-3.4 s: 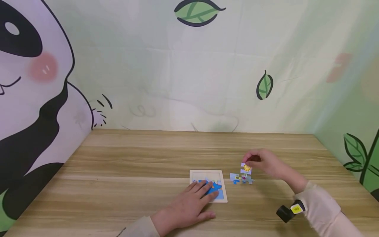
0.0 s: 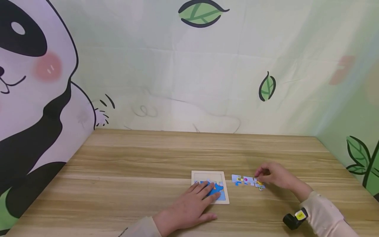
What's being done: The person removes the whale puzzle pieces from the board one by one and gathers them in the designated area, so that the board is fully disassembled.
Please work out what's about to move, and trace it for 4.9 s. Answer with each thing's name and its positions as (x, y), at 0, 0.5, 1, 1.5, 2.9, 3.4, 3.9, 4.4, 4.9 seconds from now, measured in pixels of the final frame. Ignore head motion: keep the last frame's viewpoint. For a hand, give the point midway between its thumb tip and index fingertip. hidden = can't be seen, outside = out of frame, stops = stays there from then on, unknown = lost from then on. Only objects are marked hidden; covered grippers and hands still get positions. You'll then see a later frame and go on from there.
right hand: (248, 174) (247, 174) (248, 174) (248, 173) (229, 171) (220, 175) (214, 176) (212, 178) (212, 180)

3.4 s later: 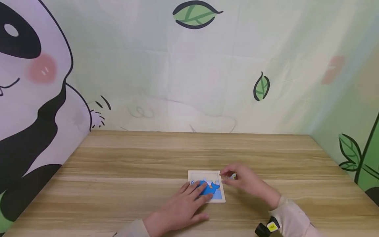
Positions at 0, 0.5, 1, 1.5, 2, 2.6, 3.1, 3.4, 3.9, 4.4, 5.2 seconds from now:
whale tail puzzle piece: (215, 185) (215, 185) (215, 185) (215, 184) (215, 184) (215, 185) (215, 185) (215, 185) (216, 185) (218, 184) (229, 179)
right hand: (217, 174) (210, 175) (209, 178) (208, 179) (208, 179) (208, 178) (209, 176) (210, 176) (210, 177) (212, 175) (222, 170)

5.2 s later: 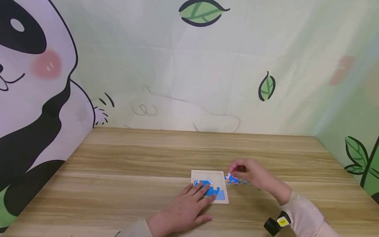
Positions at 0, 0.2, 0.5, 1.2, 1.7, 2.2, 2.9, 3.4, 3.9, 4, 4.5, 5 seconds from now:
whale tail puzzle piece: (232, 179) (234, 179) (239, 180) (249, 184) (255, 187) (259, 192) (262, 195) stops
right hand: (225, 170) (227, 170) (231, 170) (240, 174) (246, 177) (249, 181) (250, 183) (249, 184) (245, 178) (243, 176) (231, 173) (220, 171)

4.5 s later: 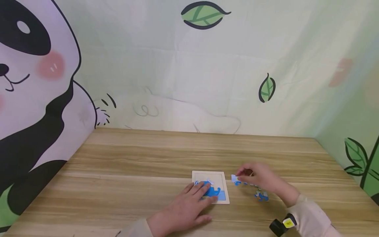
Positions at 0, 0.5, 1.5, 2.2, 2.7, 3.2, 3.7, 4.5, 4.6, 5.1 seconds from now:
right hand: (232, 173) (221, 172) (208, 174) stops

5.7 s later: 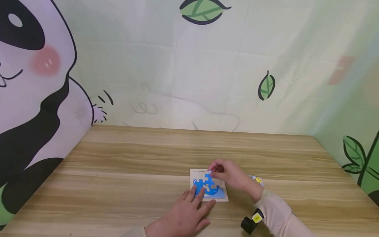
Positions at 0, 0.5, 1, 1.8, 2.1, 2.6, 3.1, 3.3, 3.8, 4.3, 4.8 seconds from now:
blue whale body puzzle piece: (210, 180) (220, 176) (229, 176) (239, 182) (244, 184) (247, 190) (247, 193) stops
right hand: (206, 169) (216, 165) (225, 165) (235, 171) (238, 173) (239, 177) (238, 179) (238, 180) (236, 180) (230, 171) (221, 169)

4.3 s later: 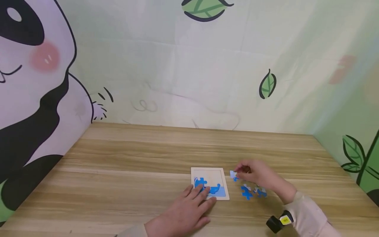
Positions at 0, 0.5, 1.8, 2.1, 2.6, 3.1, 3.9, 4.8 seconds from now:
whale head puzzle piece: (200, 182) (200, 182) (200, 182) (200, 182) (200, 183) (203, 180) (222, 176) (235, 186)
right hand: (230, 170) (221, 167) (200, 176) (199, 175) (199, 174) (202, 171) (220, 168) (230, 175)

